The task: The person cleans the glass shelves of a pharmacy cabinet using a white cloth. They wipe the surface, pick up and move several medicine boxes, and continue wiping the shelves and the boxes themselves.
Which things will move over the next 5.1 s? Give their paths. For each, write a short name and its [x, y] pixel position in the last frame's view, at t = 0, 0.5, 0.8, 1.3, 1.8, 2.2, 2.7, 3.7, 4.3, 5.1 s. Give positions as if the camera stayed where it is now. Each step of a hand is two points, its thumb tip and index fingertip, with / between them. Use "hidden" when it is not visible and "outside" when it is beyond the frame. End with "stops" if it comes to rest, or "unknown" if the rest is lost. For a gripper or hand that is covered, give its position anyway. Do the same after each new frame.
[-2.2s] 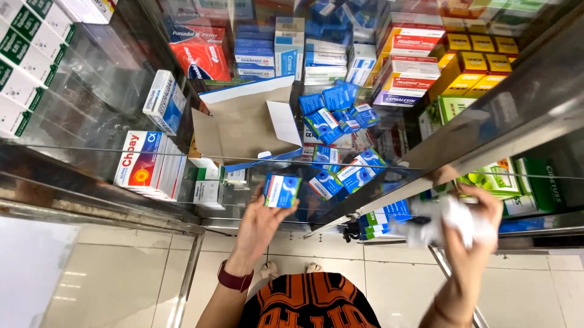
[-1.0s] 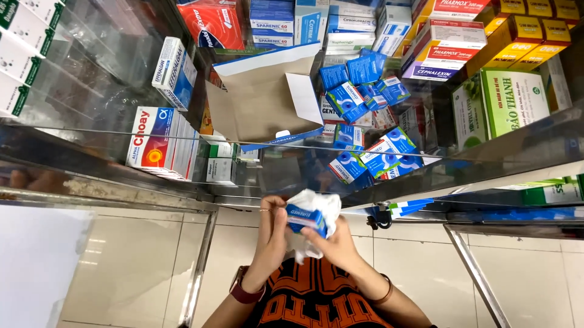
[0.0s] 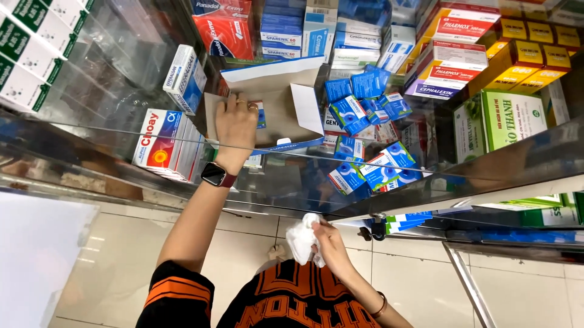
white cloth: [305, 239] [299, 235] [297, 225] [312, 223] [310, 246] [319, 222] [307, 210] [320, 223] [317, 226] [312, 230]
small blue Suremed box: [346, 178] [346, 178] [346, 178] [346, 178] [346, 179] [286, 213] [288, 214] [265, 133] [261, 136] [252, 128]
left hand: [249, 120]/[252, 108] [295, 203]/[283, 186] [305, 216]/[302, 208] [306, 235]/[306, 222] [344, 198]/[332, 165] [289, 229]/[275, 187] [279, 213]/[282, 196] [269, 148]/[262, 125] [260, 140]/[258, 129] [275, 140]/[259, 131]
right hand: [315, 224]/[311, 242] [309, 224]/[306, 222] [305, 225]/[307, 211] [330, 216]/[318, 206] [321, 223]/[310, 222] [323, 212]/[315, 209] [306, 219]/[300, 199] [322, 212]/[322, 206] [319, 213]/[318, 208] [313, 218]/[311, 212]

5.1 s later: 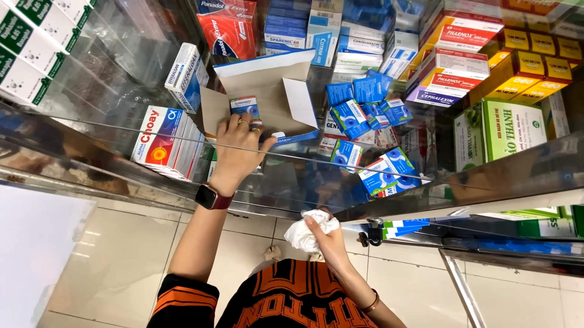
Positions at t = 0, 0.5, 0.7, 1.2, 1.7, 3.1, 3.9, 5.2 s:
white cloth: [308, 231] [307, 232] [300, 231] [324, 213] [316, 190] [306, 218] [304, 221] [302, 227]
open blue cardboard carton: [262, 102] [262, 102] [262, 102] [262, 102] [262, 102] [262, 102] [262, 102] [278, 113]
small blue Suremed box: [346, 155] [346, 155] [347, 155] [322, 170] [290, 209] [269, 103] [276, 107] [276, 107]
left hand: [273, 140]/[257, 131] [295, 159]/[287, 142] [333, 178]/[340, 150] [323, 192]/[322, 152] [286, 230]/[276, 191] [284, 116]/[258, 96] [313, 137]/[304, 114] [325, 127]/[333, 94]
right hand: [309, 219]/[308, 214] [309, 220]/[304, 217] [303, 223]/[299, 218] [320, 218]/[323, 212] [316, 194]/[310, 184] [306, 211]/[302, 208] [303, 215]/[300, 213] [299, 222]/[297, 219]

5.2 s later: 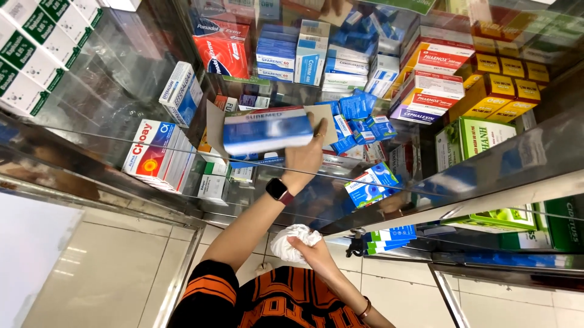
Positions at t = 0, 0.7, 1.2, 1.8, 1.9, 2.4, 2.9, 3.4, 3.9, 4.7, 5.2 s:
white cloth: [294, 243] [293, 235] [272, 194] [266, 173] [267, 173] [277, 209] [287, 220] [296, 223] [300, 227] [318, 206] [309, 198]
open blue cardboard carton: [268, 132] [260, 110] [260, 113] [260, 111] [260, 110] [257, 110] [262, 115] stops
small blue Suremed box: [341, 133] [341, 133] [341, 133] [341, 133] [341, 133] [341, 133] [350, 130] [374, 123] [327, 153] [282, 207] [292, 211]
left hand: [316, 145]/[322, 114] [280, 146]/[274, 90] [275, 140]/[274, 93] [270, 116]/[268, 86] [269, 117]/[268, 89] [340, 134]/[341, 115] [340, 119]/[339, 112] [361, 119]/[363, 110] [323, 177]/[312, 133] [280, 227]/[265, 198] [296, 230]/[286, 200]
right hand: [291, 238]/[289, 235] [285, 241]/[290, 232] [273, 200]/[276, 182] [270, 178]/[270, 164] [271, 179]/[270, 162] [286, 208]/[275, 190] [292, 219]/[283, 202] [293, 217]/[287, 199] [294, 223]/[290, 206] [299, 212]/[304, 196] [304, 206]/[302, 189]

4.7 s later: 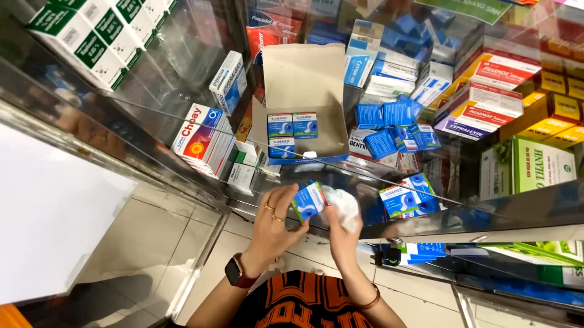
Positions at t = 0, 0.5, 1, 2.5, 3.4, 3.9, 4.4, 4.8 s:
white cloth: [342, 206] [335, 197] [328, 205] [313, 192] [315, 185] [338, 197] [342, 194] [333, 191]
small blue Suremed box: [309, 201] [319, 206] [297, 160] hidden [311, 149] stops
small blue Suremed box: [399, 200] [399, 200] [399, 200] [399, 200] [399, 196] [322, 197] [314, 195] [324, 207]
left hand: [306, 220]/[298, 189] [321, 226]/[316, 195] [297, 185]/[299, 169] [319, 159]/[321, 155] [394, 205]/[406, 175] [322, 213]/[328, 175] [312, 217]/[310, 174] [321, 221]/[325, 180]
right hand: [323, 209]/[329, 194] [330, 204]/[328, 187] [335, 193]/[332, 185] [309, 191]/[313, 176] [309, 184]/[311, 172] [337, 192]/[328, 179] [329, 196]/[331, 183] [340, 198]/[332, 181]

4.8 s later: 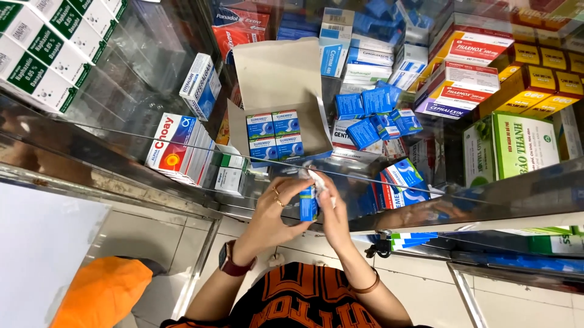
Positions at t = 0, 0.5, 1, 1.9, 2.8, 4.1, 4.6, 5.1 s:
white cloth: [318, 185] [314, 180] [320, 179] [303, 174] [306, 186] [322, 193] [329, 186] [316, 187]
small blue Suremed box: [308, 203] [305, 125] [304, 119] stops
small blue Suremed box: [401, 175] [401, 175] [401, 175] [404, 178] hidden [307, 146] hidden hidden
left hand: [308, 218]/[306, 176] [310, 135]/[302, 117] [303, 134]/[294, 114] [389, 192]/[401, 157] [301, 208]/[295, 156] [311, 154]/[305, 132] [325, 139]/[315, 128] [310, 130]/[306, 120]
right hand: [326, 192]/[317, 174] [308, 187]/[308, 162] [304, 185]/[305, 150] [301, 183]/[306, 152] [308, 198]/[308, 183] [326, 182]/[328, 174] [327, 176]/[338, 161] [320, 177]/[335, 165]

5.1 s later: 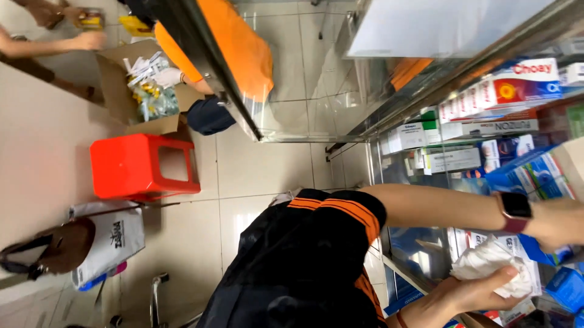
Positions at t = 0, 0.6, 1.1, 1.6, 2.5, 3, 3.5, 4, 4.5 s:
small blue Suremed box: outside outside outside [523, 262] [525, 267] outside outside outside outside
left hand: [573, 244]/outside outside outside [510, 267]/[579, 272] [508, 277]/outside [577, 187]/outside outside outside outside
right hand: [517, 273]/[535, 287] [501, 270]/[509, 269] [508, 271]/[519, 267] [508, 262]/[512, 253] [503, 266]/[515, 264] [513, 265]/[514, 264] [510, 261]/[511, 260] [511, 261]/[512, 260] [503, 262]/[505, 260]

